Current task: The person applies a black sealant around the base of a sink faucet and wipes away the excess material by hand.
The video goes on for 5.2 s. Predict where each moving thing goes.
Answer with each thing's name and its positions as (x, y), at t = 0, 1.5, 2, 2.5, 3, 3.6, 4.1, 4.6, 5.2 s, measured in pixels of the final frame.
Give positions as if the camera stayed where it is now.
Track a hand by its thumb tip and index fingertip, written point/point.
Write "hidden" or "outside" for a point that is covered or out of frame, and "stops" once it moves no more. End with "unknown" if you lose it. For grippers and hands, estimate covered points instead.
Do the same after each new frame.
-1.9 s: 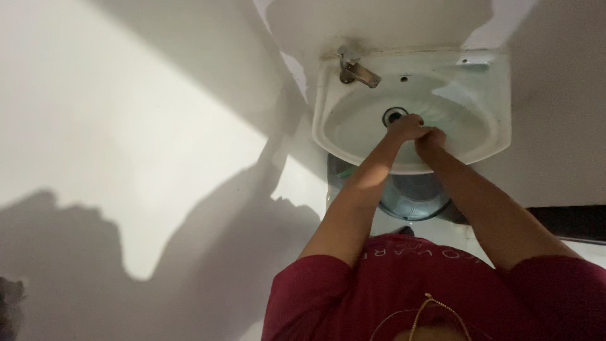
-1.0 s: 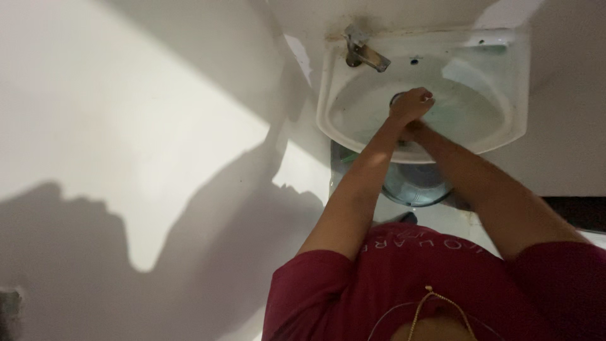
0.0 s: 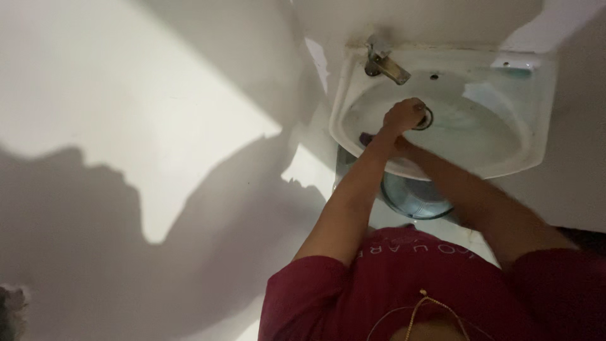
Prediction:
dark scrubbing pad: (366, 139) (344, 103) (355, 76) (370, 102) (408, 118) (408, 128) (415, 145) (418, 143) (436, 110)
left hand: (423, 111)/(421, 108) (410, 154)/(400, 131) (411, 152)/(400, 129) (411, 154)/(401, 129) (411, 147)/(401, 125) (411, 147)/(402, 126) (412, 129)/(404, 116) (426, 54)/(422, 53) (413, 68)/(406, 71)
right hand: (386, 142)/(387, 131) (370, 86)/(365, 90) (358, 89)/(360, 82) (371, 112)/(375, 97) (408, 129)/(415, 121) (411, 132)/(418, 132) (413, 150)/(425, 146) (415, 151)/(421, 137) (431, 115)/(438, 111)

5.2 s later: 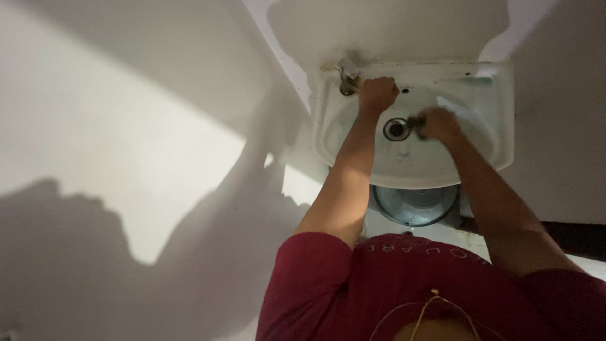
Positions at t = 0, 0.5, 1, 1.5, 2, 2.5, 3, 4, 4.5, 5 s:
dark scrubbing pad: (417, 125) (344, 66) (346, 70) (346, 74) (346, 68) (375, 75) (364, 79) (369, 85) (367, 81) (371, 87)
left hand: (392, 88)/(386, 91) (392, 90)/(388, 93) (392, 92)/(388, 91) (394, 93)/(391, 89) (394, 93)/(392, 87) (368, 93)/(356, 84) (351, 81)/(344, 74) (343, 78)/(333, 74) (361, 87)/(347, 85) (362, 88)/(368, 85)
right hand: (413, 130)/(419, 126) (354, 66)/(344, 61) (359, 68)/(344, 65) (357, 68)/(344, 66) (356, 70)/(345, 63) (382, 76)/(379, 68) (368, 81)/(368, 73) (370, 86)/(366, 81) (372, 86)/(370, 81) (373, 90)/(372, 85)

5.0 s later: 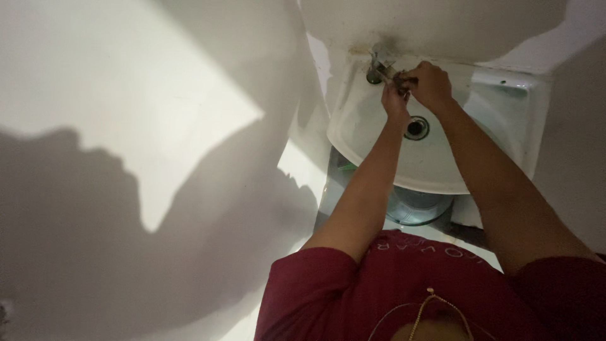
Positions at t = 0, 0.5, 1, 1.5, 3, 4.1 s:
dark scrubbing pad: (402, 81) (403, 81) (398, 74) (394, 71) (400, 81) (402, 84)

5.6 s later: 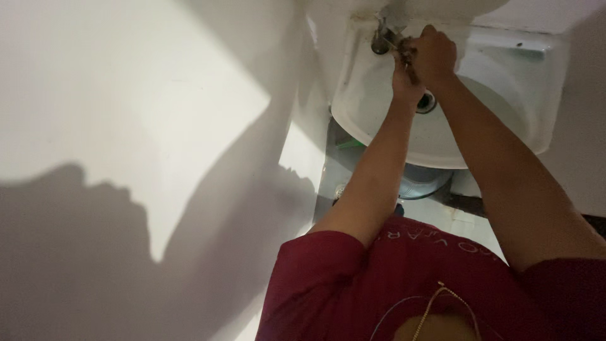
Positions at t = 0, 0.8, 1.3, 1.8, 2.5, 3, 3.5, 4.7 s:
dark scrubbing pad: (407, 49) (422, 51) (425, 43) (416, 39) (417, 44) (416, 48) (413, 46) (399, 38)
left hand: (395, 53)/(410, 45) (403, 57)/(414, 54) (408, 56)/(419, 52) (409, 57)/(417, 53) (400, 58)/(410, 54) (393, 59)/(410, 51) (390, 56)/(416, 36) (384, 60)/(410, 42)
right hand: (416, 50)/(411, 48) (426, 53)/(429, 47) (422, 45)/(430, 43) (414, 40)/(425, 45) (413, 43)/(425, 49) (417, 58)/(424, 60) (414, 53)/(420, 49) (406, 58)/(406, 51)

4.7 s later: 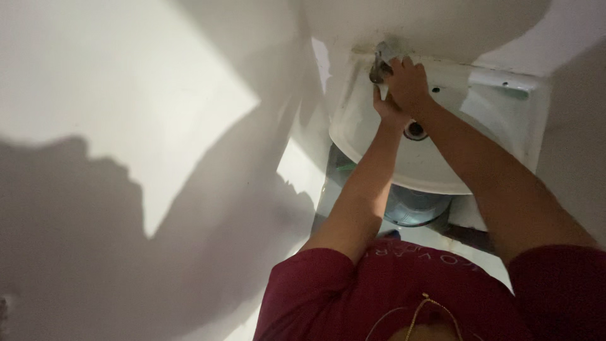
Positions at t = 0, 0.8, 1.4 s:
dark scrubbing pad: (386, 69) (397, 88) (399, 89)
left hand: (374, 88)/(397, 72) (362, 88)/(394, 76) (361, 91)/(395, 79)
right hand: (394, 87)/(394, 80) (399, 97)/(400, 90) (404, 101)/(403, 93)

